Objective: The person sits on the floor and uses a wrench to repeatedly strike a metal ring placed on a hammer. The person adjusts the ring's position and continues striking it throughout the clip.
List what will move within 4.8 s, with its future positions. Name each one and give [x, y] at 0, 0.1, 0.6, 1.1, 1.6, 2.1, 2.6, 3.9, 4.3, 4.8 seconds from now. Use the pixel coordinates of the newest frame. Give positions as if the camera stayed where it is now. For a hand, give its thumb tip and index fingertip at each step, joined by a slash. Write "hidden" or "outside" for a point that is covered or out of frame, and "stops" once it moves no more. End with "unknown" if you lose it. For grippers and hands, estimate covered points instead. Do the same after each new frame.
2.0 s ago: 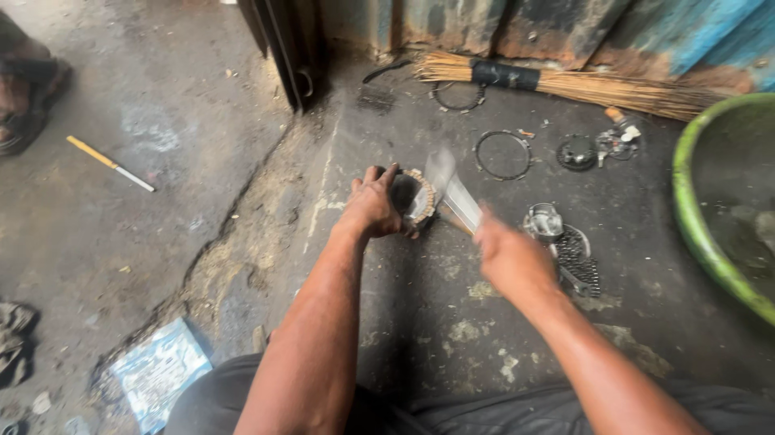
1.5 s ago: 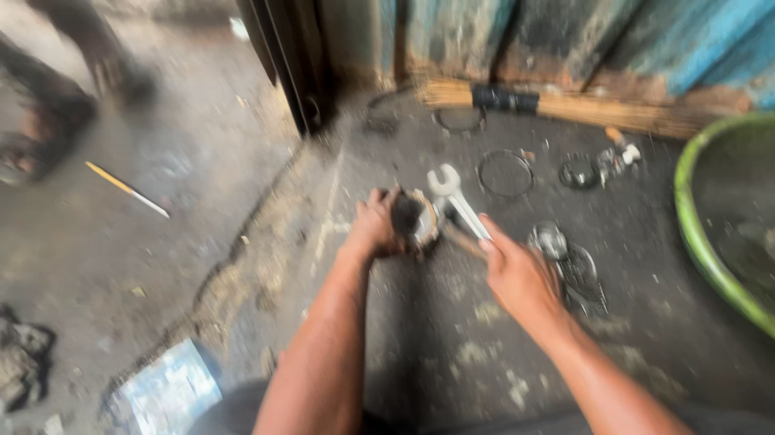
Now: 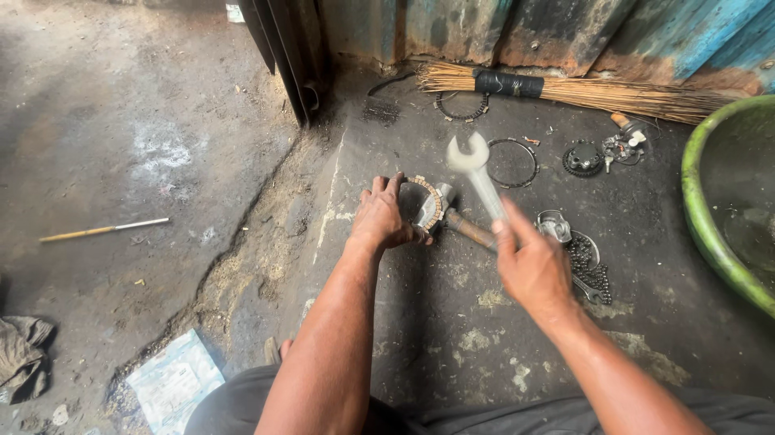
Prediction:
silver open-ended wrench: [488, 196] [466, 232] [471, 223] [474, 205] [464, 213] [467, 228] [472, 205] [540, 175] [528, 181] [481, 229]
tabbed metal clutch ring: [413, 207] [413, 205] [411, 205] [416, 208] [413, 208] [410, 209] [411, 210] [483, 202] [458, 176] [414, 213]
left hand: [429, 246]/[396, 172] [432, 244]/[394, 173] [434, 244]/[387, 173] [437, 246]/[397, 177] [436, 244]/[394, 183] [438, 241]/[390, 188] [432, 236]/[385, 191] [442, 197]/[449, 199] [420, 177]/[423, 170] [386, 192]/[386, 189]
right hand: [497, 231]/[501, 203] [477, 243]/[476, 216] [489, 247]/[486, 223] [495, 237]/[493, 210] [486, 243]/[483, 215] [479, 248]/[481, 223] [489, 233]/[490, 208] [516, 201]/[523, 180] [526, 196]/[515, 186] [492, 256]/[494, 230]

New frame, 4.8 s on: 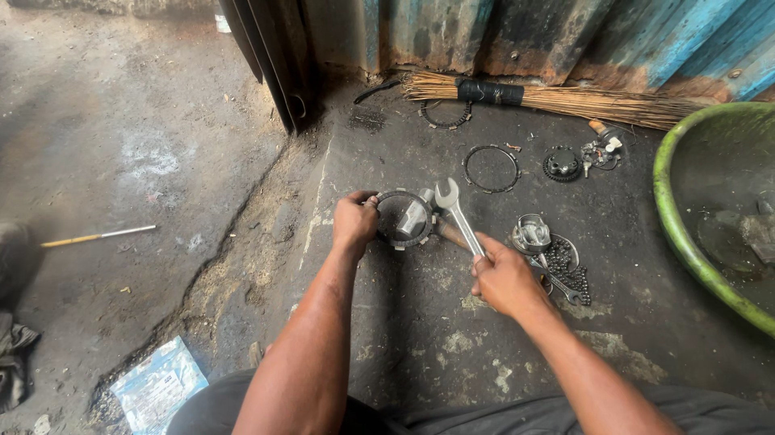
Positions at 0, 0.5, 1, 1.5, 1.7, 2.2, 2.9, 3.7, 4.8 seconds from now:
silver open-ended wrench: [467, 233] [454, 236] [462, 242] [443, 251] [440, 252] [440, 257] [455, 232] [456, 229] [451, 239]
tabbed metal clutch ring: [402, 219] [403, 217] [398, 211] [389, 211] [385, 208] [385, 207] [396, 201] stops
left hand: [374, 198]/[374, 195] [385, 200]/[353, 197] [378, 201]/[368, 203] [371, 209]/[369, 213] [372, 210]/[373, 212] stops
right hand: [478, 260]/[480, 235] [468, 261]/[463, 233] [466, 266]/[460, 243] [446, 283]/[443, 261] [444, 284]/[441, 270] [440, 280]/[433, 268] [474, 265]/[473, 261] [474, 255]/[475, 249] [465, 256]/[466, 232]

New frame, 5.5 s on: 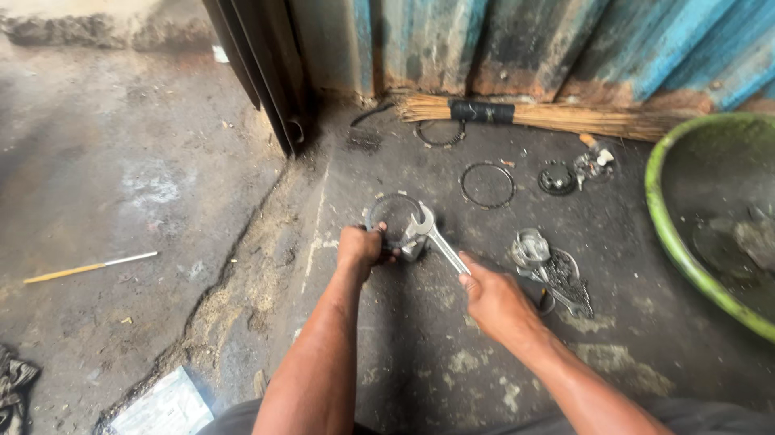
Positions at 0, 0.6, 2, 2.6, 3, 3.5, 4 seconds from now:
silver open-ended wrench: [448, 251] [449, 243] [452, 251] [453, 248] [451, 248] [458, 231] [457, 229]
left hand: [382, 223]/[380, 236] [385, 222]/[386, 239] [383, 222]/[383, 236] [383, 220]/[382, 235] [403, 233]/[377, 229] stops
right hand: [466, 273]/[465, 245] [470, 271]/[474, 240] [468, 271]/[468, 237] [473, 267]/[474, 232] [466, 273]/[466, 242] [472, 264]/[475, 230] [475, 257]/[478, 221]

